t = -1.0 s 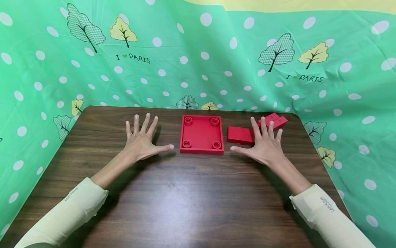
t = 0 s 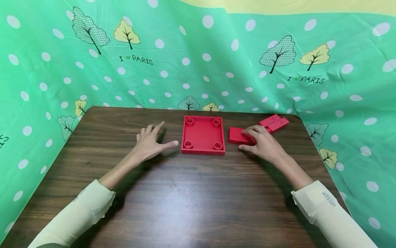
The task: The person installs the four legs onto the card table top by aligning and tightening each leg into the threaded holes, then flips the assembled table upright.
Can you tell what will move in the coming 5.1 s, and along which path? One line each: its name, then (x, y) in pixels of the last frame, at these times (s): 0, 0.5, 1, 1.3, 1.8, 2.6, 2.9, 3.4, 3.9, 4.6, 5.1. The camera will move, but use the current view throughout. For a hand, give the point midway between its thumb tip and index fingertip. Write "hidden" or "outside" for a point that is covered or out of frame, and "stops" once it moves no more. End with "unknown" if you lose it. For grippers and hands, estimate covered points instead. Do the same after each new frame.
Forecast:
left hand: (176, 132) (181, 135) (186, 138) (188, 139) stops
right hand: (248, 140) (249, 141) (249, 141) (249, 142) (249, 142) (249, 143) (244, 142) (240, 141) (237, 141) (238, 136) (238, 128)

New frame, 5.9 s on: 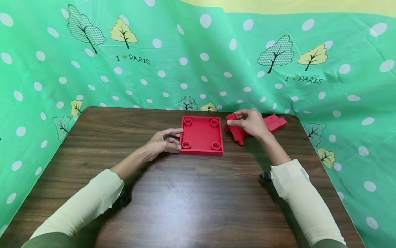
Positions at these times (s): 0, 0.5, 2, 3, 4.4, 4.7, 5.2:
red table leg: (236, 130) (236, 125) (222, 113) (205, 113) (189, 111) stops
right hand: (236, 120) (240, 112) (229, 99) (210, 101) (193, 100) (193, 102) (191, 103)

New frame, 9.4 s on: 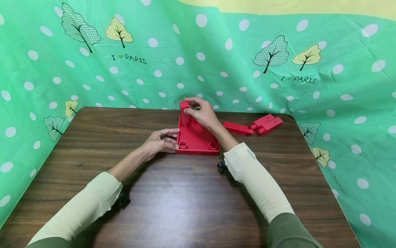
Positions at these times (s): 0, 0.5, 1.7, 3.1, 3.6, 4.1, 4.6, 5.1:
right hand: (190, 105) (188, 105) (187, 106) (198, 103) (209, 107) (219, 108) (226, 111) (231, 118)

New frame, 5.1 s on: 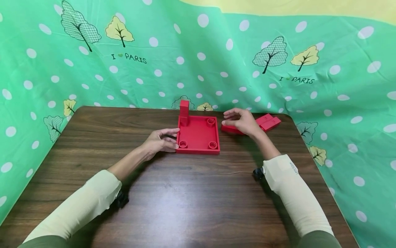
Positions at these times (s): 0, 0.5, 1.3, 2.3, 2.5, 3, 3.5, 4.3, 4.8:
red table leg: (233, 129) (233, 128) (231, 127) (230, 117) (229, 116) (226, 115) (222, 111) (216, 112) (215, 113)
right hand: (230, 118) (230, 124) (229, 127) (230, 110) (231, 107) (231, 102) (227, 99) (221, 99) (220, 101)

